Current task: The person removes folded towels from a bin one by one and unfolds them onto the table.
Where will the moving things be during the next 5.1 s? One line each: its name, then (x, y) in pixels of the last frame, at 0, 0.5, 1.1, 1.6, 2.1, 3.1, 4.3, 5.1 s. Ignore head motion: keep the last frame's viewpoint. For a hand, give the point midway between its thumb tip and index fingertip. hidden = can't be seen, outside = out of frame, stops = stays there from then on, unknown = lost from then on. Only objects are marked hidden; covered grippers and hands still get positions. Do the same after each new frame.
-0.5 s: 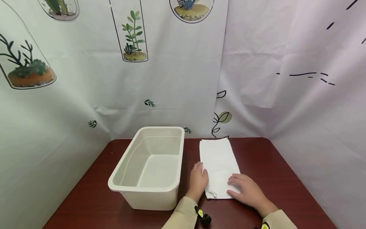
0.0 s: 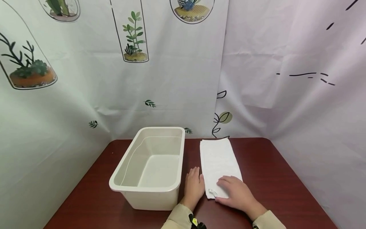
white towel: (221, 167) (221, 166) (220, 164) (219, 164) (221, 164) (227, 168) (235, 170) (237, 171)
left hand: (198, 173) (196, 174) (198, 175) (210, 180) (219, 183) stops
right hand: (216, 194) (210, 190) (219, 178) (230, 172) (238, 169) (261, 168) (287, 186) (293, 201)

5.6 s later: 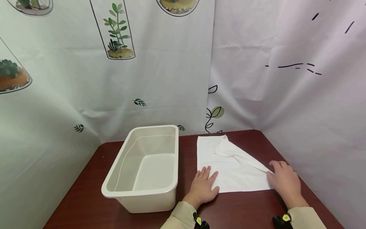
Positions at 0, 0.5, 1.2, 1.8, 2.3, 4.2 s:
right hand: (271, 171) (258, 167) (265, 158) (273, 163) (253, 157) (259, 137)

